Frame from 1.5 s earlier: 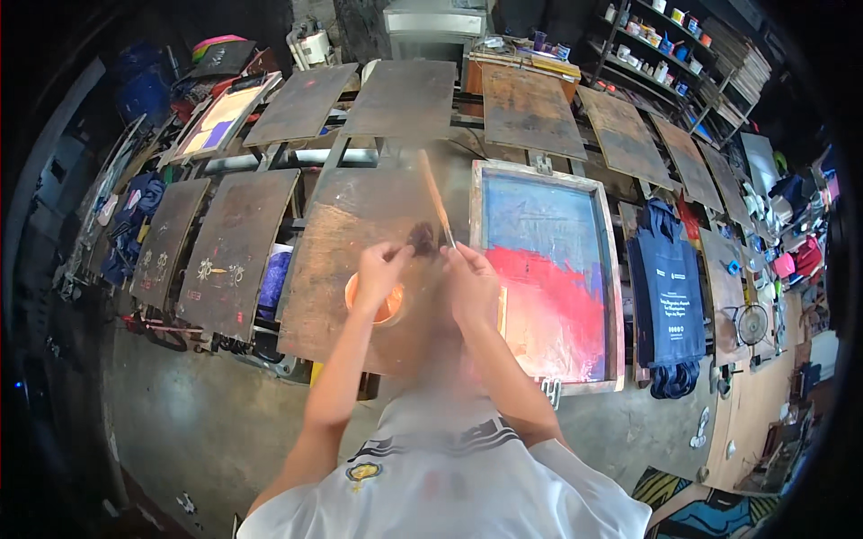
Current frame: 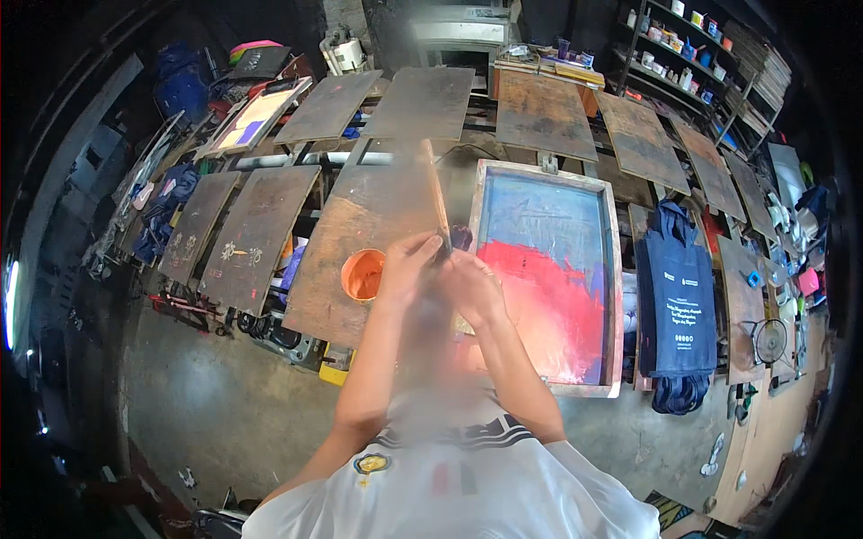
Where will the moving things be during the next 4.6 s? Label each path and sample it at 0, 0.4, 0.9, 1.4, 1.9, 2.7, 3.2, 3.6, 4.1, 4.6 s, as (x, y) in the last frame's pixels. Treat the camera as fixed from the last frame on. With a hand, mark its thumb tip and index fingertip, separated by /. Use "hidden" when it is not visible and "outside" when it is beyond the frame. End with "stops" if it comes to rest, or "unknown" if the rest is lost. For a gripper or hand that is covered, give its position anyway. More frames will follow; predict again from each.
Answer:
wooden-handled ink spatula: (438, 198) (422, 200) (432, 192) (462, 181) (436, 196) (430, 199) (433, 190) (421, 191) (422, 188) (426, 185)
dark ink-stained rag: (442, 251) (440, 247) (443, 228) (443, 223) (448, 230) (445, 230) (450, 229) (446, 230) (447, 232) (454, 226)
left hand: (433, 240)/(438, 235) (432, 237)/(436, 232) (432, 231)/(434, 228) (422, 230)/(424, 229) (425, 240)/(433, 233) (420, 238)/(429, 234) (439, 242)/(441, 230) (438, 238)/(442, 225) (441, 234)/(441, 212) (450, 224)/(456, 207)
right hand: (457, 256)/(450, 250) (453, 249)/(447, 246) (455, 236)/(456, 229) (473, 237)/(471, 231) (455, 245)/(460, 237) (449, 250)/(448, 244) (449, 252)/(452, 246) (445, 256)/(448, 249) (455, 256)/(454, 249) (457, 258)/(459, 252)

